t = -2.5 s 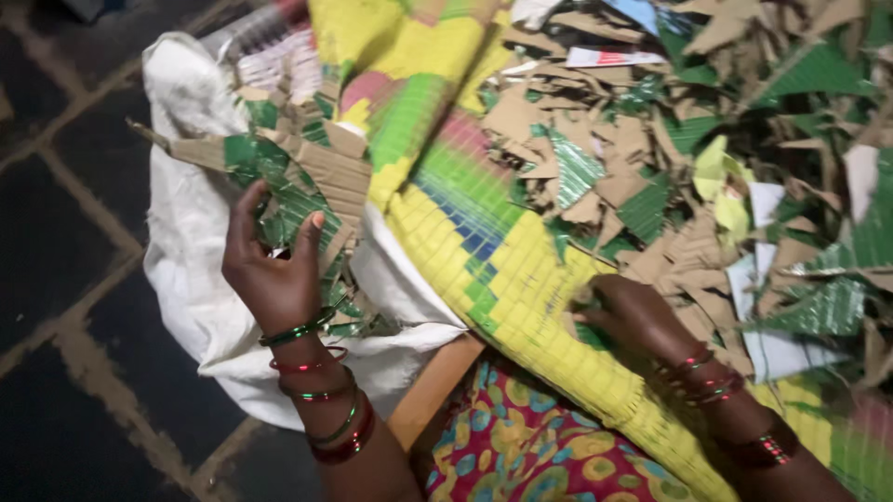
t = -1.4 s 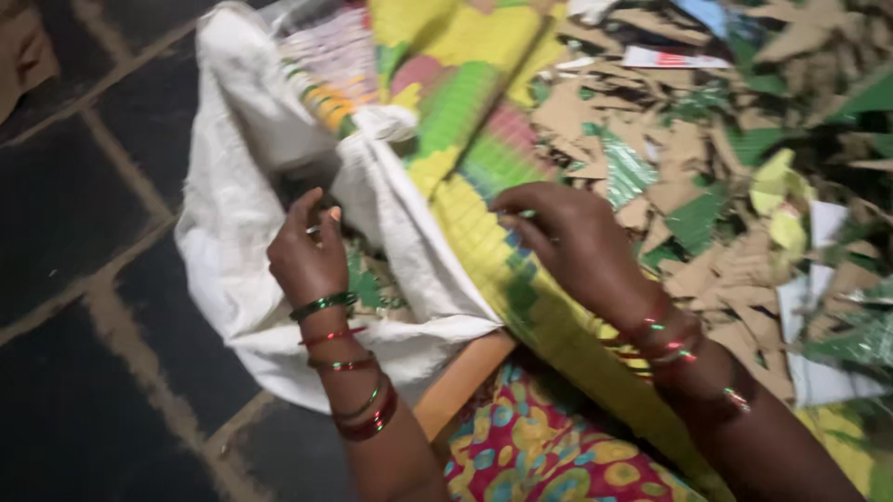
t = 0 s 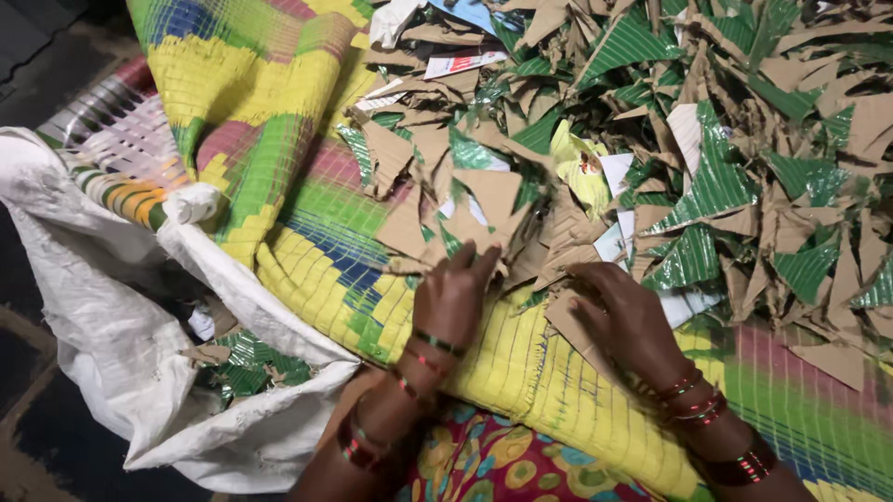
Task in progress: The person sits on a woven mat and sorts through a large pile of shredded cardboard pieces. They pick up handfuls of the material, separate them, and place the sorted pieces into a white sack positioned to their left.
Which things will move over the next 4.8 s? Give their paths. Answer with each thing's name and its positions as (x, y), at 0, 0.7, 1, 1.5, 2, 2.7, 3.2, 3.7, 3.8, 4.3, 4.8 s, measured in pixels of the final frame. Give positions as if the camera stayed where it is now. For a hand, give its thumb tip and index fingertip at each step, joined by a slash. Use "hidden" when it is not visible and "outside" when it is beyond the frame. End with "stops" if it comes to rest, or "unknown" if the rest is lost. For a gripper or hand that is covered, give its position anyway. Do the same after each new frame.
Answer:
white woven sack: (167, 328) (167, 328) (167, 328) (167, 328) (167, 328) (197, 331) (245, 349) (148, 407) (166, 400) (258, 367) (255, 360)
handful of brown cardboard scraps: (481, 223) (475, 240) (452, 184) (190, 275) (187, 322) hidden hidden hidden hidden hidden hidden
left hand: (479, 265)/(496, 246) (434, 289)/(470, 262) (406, 255)/(428, 222) (140, 341)/(156, 289) (147, 320)/(128, 291) (301, 314)/(289, 299) (263, 373)/(255, 343) (41, 440)/(16, 418) (95, 401)/(72, 381) (198, 319)/(153, 324) (140, 337)/(127, 347)
right hand: (571, 303)/(571, 266) (519, 266)/(495, 235) (508, 222)/(467, 179) (286, 273)/(226, 242) (239, 320)/(214, 277) (348, 430)/(323, 389) (305, 487)/(331, 484) (280, 482)/(254, 496) (294, 486)/(280, 501) (357, 463)/(377, 463) (363, 441)/(380, 441)

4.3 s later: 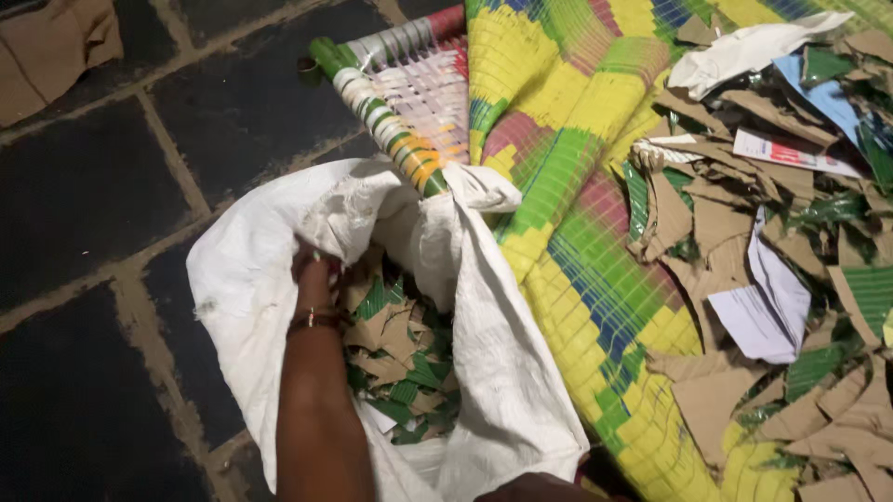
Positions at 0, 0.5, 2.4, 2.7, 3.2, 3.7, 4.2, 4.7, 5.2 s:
white woven sack: (391, 335) (388, 325) (387, 297) (389, 300) (375, 302) (376, 271) (318, 239) stops
crumpled yellow leaflet: outside outside outside outside outside outside outside outside (888, 348)
left hand: (338, 250)/(298, 233) (282, 238)/(266, 240) (307, 340)/(320, 332) (375, 417)/(368, 405) (379, 359)/(375, 331) (385, 378)/(377, 369) (611, 308)/(587, 267) (699, 364)/(685, 297) (867, 400)/(848, 332)
right hand: outside (492, 484)/(498, 488) unknown

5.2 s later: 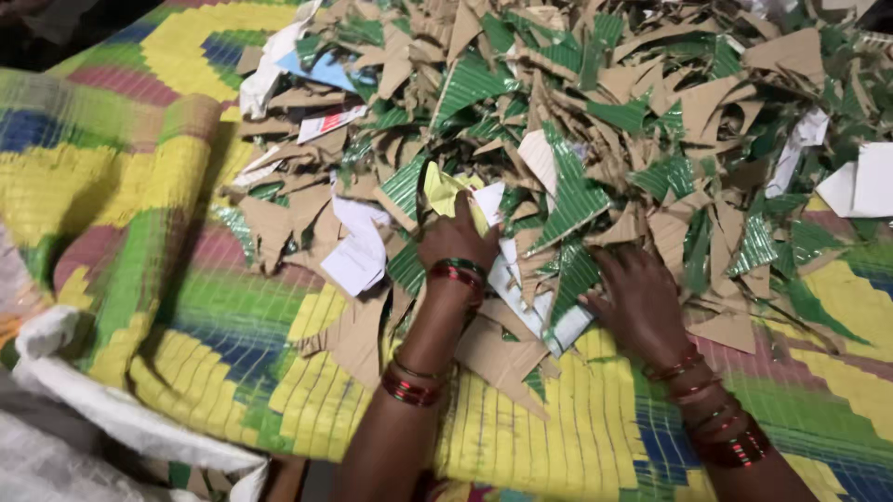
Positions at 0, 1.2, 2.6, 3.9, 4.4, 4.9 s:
crumpled yellow leaflet: (453, 195) (327, 126) (485, 154) (507, 182) (527, 180) (555, 203)
pale blue printed paper: (544, 310) (544, 310) (591, 262) (525, 282) (529, 278) (578, 263)
left hand: (498, 230)/(458, 194) (405, 182)/(348, 137) (482, 229)/(456, 154) (523, 265)/(482, 163) (519, 258)/(448, 173) (541, 249)/(515, 191)
right hand: (579, 300)/(590, 248) (592, 312)/(596, 288) (659, 257)/(659, 253) (561, 297)/(597, 229) (572, 286)/(588, 244) (596, 278)/(606, 262)

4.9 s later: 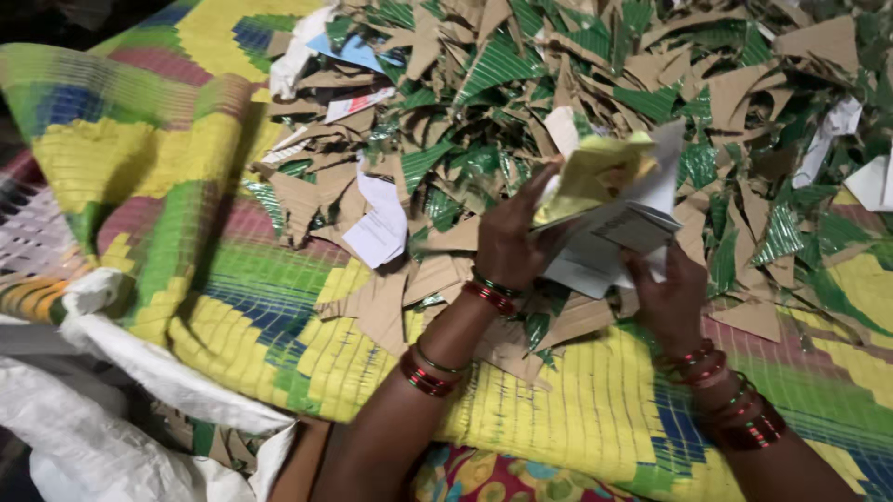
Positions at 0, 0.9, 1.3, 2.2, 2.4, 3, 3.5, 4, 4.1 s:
crumpled yellow leaflet: (593, 174) outside outside hidden hidden hidden hidden hidden hidden
pale blue printed paper: (607, 244) (142, 307) (45, 377) (137, 438) stops
bunch of pointed corrugated cardboard pieces: hidden hidden hidden hidden hidden (504, 299) (482, 313) (486, 309) (494, 304)
left hand: (573, 224)/(552, 163) (6, 328)/outside (14, 380)/outside (143, 292)/(125, 261) (356, 266)/(349, 230) (498, 304)/(481, 255) (435, 329)/(388, 266) (507, 353)/(463, 273) (502, 347)/(466, 271)
right hand: (627, 257)/(637, 242) (189, 340)/(203, 324) (59, 428)/(16, 372) (483, 259)/(471, 239) (569, 258)/(564, 232) (537, 308)/(544, 257) (655, 275)/(671, 249) (529, 338)/(531, 273) (521, 342)/(519, 272)

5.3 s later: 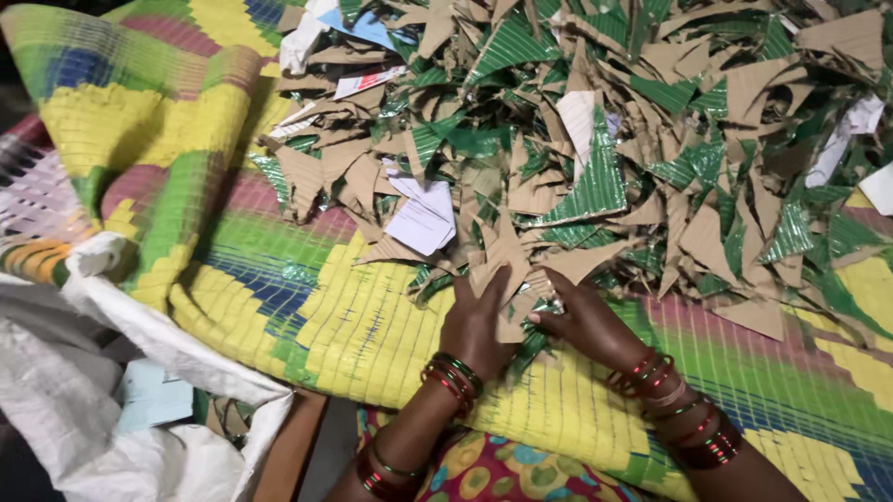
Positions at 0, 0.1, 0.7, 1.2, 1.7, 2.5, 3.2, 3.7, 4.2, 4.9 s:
bunch of pointed corrugated cardboard pieces: (513, 279) (514, 273) (414, 124) (151, 172) outside (50, 354) hidden hidden hidden hidden
heap of green and tan cardboard pieces: hidden hidden hidden hidden hidden hidden hidden hidden (453, 207) (459, 227)
left hand: (516, 347)/(507, 261) (510, 340)/(504, 256) (412, 243)/(367, 124) (247, 281)/(66, 186) outside (119, 403)/(59, 365) (43, 294)/outside (351, 205)/(325, 156) (353, 125)/(315, 98) (411, 188)/(400, 157)
right hand: (531, 318)/(540, 265) (535, 309)/(542, 262) (459, 187)/(466, 105) (238, 224)/(203, 129) outside (76, 371)/(76, 330) (162, 267)/(135, 232) (476, 224)/(460, 196) (520, 281)/(524, 234) (506, 299)/(516, 239)

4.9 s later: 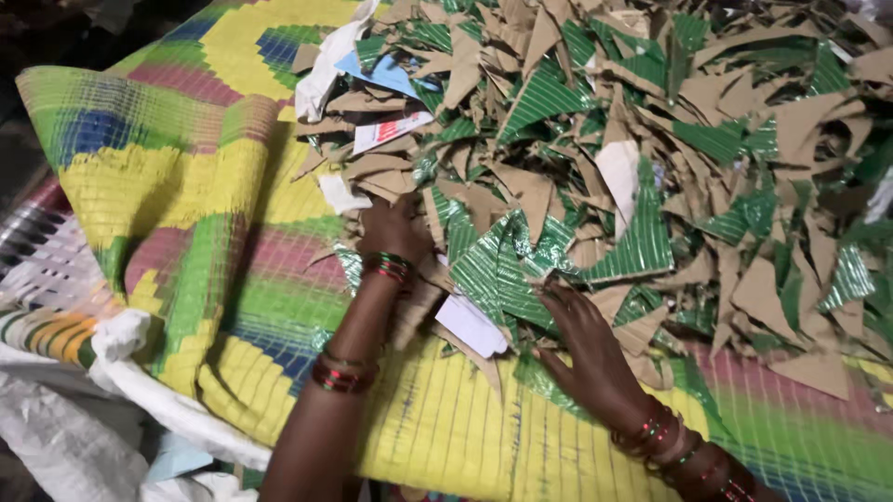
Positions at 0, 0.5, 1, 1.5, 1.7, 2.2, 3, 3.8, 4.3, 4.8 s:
heap of green and tan cardboard pieces: (481, 272) (516, 310) (483, 346) (483, 346) (475, 348) (467, 343) (465, 334) (464, 342) (501, 339) (484, 339)
left hand: (432, 231)/(419, 199) (519, 346)/(508, 293) (353, 297)/(326, 271) (378, 363)/(357, 302) (418, 447)/(412, 349) (329, 309)/(329, 273) (359, 353)/(359, 336) (390, 416)/(392, 361) (453, 326)/(473, 284) (420, 328)/(394, 280)
right hand: (534, 352)/(543, 290) (547, 369)/(560, 313) (626, 337)/(623, 291) (643, 343)/(662, 295) (591, 357)/(599, 300) (617, 327)/(609, 279) (575, 364)/(573, 317) (702, 344)/(708, 327) (586, 360)/(583, 308) (563, 365)/(576, 313)

